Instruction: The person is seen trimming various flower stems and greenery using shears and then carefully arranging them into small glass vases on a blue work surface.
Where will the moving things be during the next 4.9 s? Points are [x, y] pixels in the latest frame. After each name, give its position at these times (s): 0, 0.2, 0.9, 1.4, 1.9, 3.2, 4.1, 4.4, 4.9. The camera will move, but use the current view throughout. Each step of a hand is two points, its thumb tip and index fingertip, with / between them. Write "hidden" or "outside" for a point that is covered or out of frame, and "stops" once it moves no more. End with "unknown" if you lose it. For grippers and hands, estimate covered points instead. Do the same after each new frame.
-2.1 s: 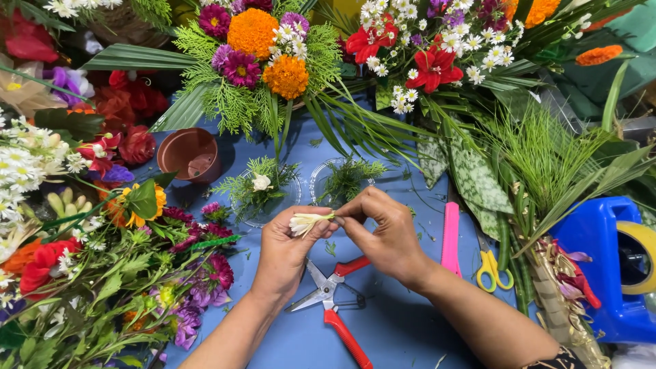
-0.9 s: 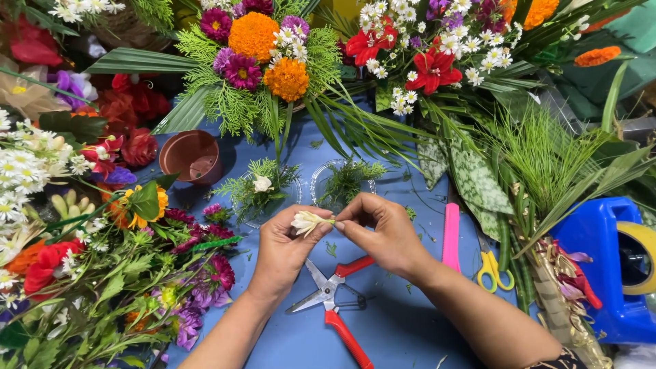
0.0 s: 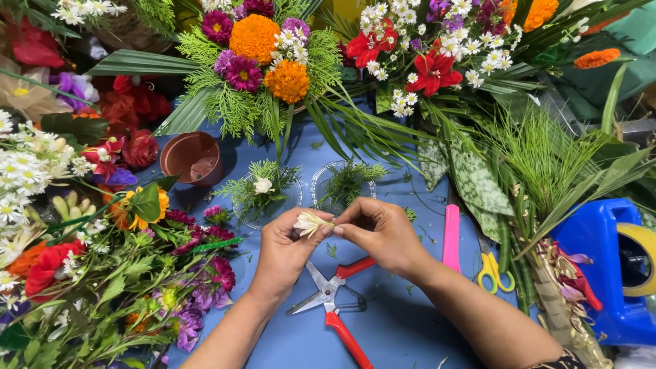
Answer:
white flower bud: [311, 223] [311, 223] [307, 221] [310, 222] [311, 216] [376, 165] [373, 160] [368, 167] [363, 175]
left hand: [331, 226]/[327, 214] [332, 226]/[328, 215] [329, 223]/[325, 211] [331, 224]/[327, 214] [330, 226]/[326, 203] [331, 235]/[342, 219] [348, 237]/[342, 204] [352, 241]/[353, 202] [354, 245]/[350, 210]
right hand: [335, 228]/[335, 222] [334, 228]/[334, 222] [337, 224]/[336, 224] [338, 226]/[336, 228] [341, 218]/[336, 210] [365, 174]/[370, 169] [363, 170]/[366, 161] [357, 177]/[360, 168] [354, 182]/[358, 174]

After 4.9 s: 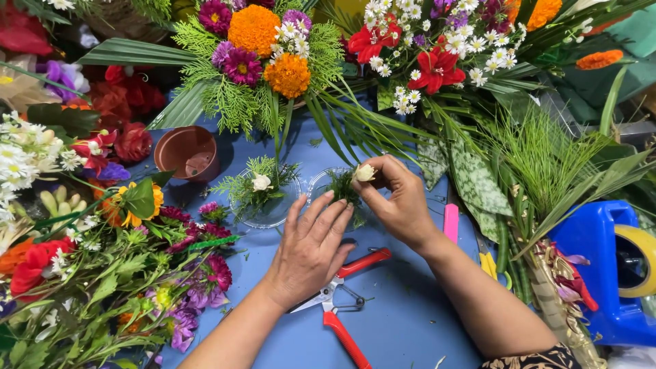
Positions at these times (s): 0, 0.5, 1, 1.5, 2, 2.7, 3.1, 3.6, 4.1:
white flower bud: [365, 173] [360, 177] [357, 184] [355, 186] stops
right hand: [355, 181]/[360, 172] [351, 184]/[356, 181] [351, 189]/[353, 187] [355, 192]/[354, 189] [352, 194]/[354, 187] [354, 197]/[353, 189] [351, 198]/[348, 180] [359, 192]/[347, 181] [352, 190]/[344, 182]

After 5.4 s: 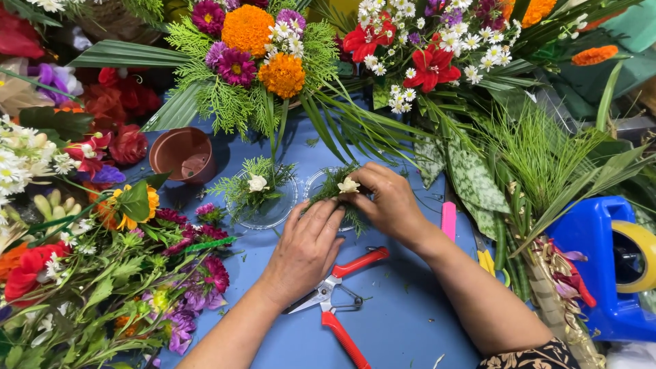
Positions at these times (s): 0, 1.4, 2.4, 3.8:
left hand: [342, 238]/[343, 209] [343, 237]/[343, 209] [344, 238]/[344, 210] [331, 231]/[328, 213]
right hand: [342, 194]/[347, 185] [352, 195]/[348, 185] [349, 192]/[350, 185] [379, 182]/[373, 175]

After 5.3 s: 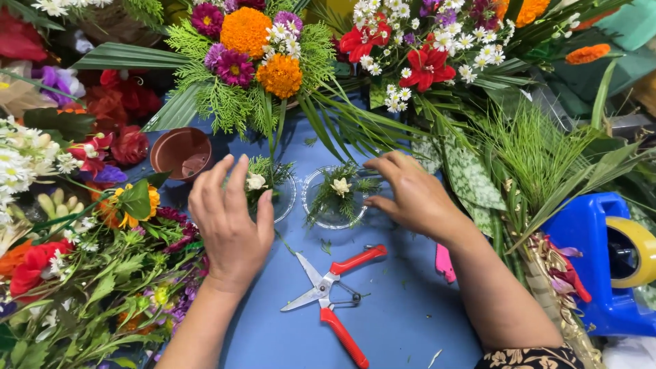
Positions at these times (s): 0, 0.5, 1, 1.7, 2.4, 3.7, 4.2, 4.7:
long-needled pine sprig: [532, 159] [532, 159] [532, 159] [532, 159] [532, 159] [532, 159] [531, 150] [592, 132]
left hand: [265, 192]/[243, 158] [261, 193]/[245, 164] [266, 189]/[262, 162] [262, 188]/[265, 174] [279, 199]/[276, 178] [356, 281]/[343, 275] [359, 282]/[348, 275] [358, 282]/[348, 276]
right hand: [371, 203]/[367, 166] [376, 204]/[372, 171] [371, 204]/[368, 172] [369, 205]/[366, 176] [411, 184]/[413, 160] [516, 172]/[538, 154] [547, 161]/[547, 142] [653, 120]/outside

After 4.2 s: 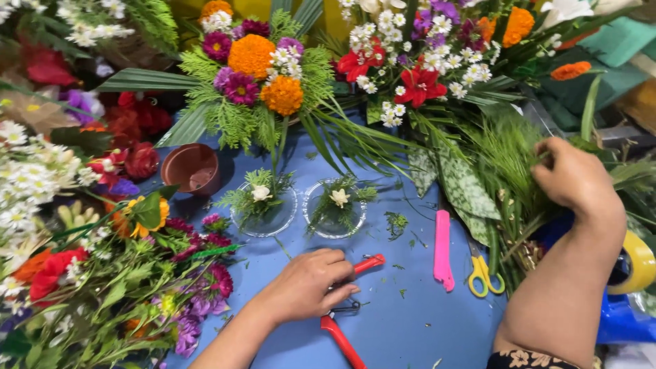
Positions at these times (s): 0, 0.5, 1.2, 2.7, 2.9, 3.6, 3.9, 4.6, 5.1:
long-needled pine sprig: [516, 159] [565, 141] [578, 142] [407, 226] [407, 226] [407, 226] [416, 217] [382, 234] [364, 262]
left hand: [356, 289]/[346, 282] [356, 288]/[346, 283] [357, 286]/[351, 277] [319, 232]/[318, 236] [297, 221]/[301, 222] [287, 217]/[289, 214] [309, 227]/[312, 217] [340, 249]/[339, 243] [347, 252]/[344, 260]
right hand: [538, 171]/[537, 152] [631, 130]/[640, 120] [643, 116]/[654, 112] [474, 220]/[464, 207] [406, 240]/[404, 225] [365, 233]/[364, 215] [380, 238]/[377, 220] [386, 229]/[385, 223] [364, 241]/[356, 238]

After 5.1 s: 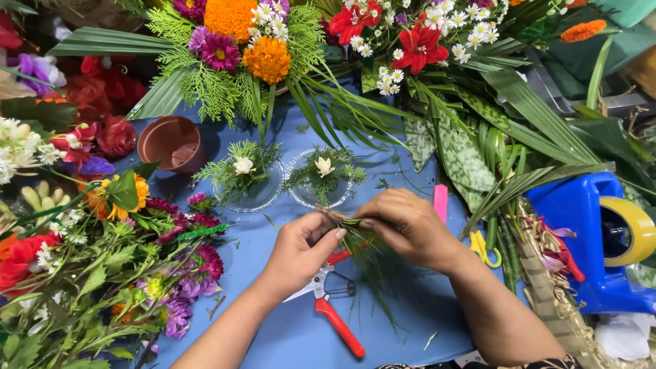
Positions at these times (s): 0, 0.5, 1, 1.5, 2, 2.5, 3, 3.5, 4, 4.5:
long-needled pine sprig: [364, 251] [357, 252] [358, 259] [356, 260] [357, 261] [355, 263] [337, 293] [318, 284] [329, 278] [332, 274]
red-handled shears: [320, 280] [320, 280] [320, 280] [320, 280] [320, 280] [320, 280] [320, 280] [355, 267] [389, 238] [383, 224]
left hand: [343, 232]/[340, 241] [333, 227]/[336, 236] [343, 238]/[341, 244] [344, 236]/[339, 236] [344, 239]/[338, 240] [346, 236]/[336, 246] [324, 271]/[331, 269] [302, 255]/[310, 249] [326, 261]/[337, 242] [321, 237]/[317, 244]
right hand: [362, 221]/[353, 218] [370, 214]/[358, 214] [357, 238]/[354, 229] [355, 225]/[351, 227] [361, 227]/[355, 227] [358, 235]/[356, 235] [358, 235]/[352, 228] [347, 313]/[313, 257] [387, 265]/[384, 215] [388, 247]/[387, 210]

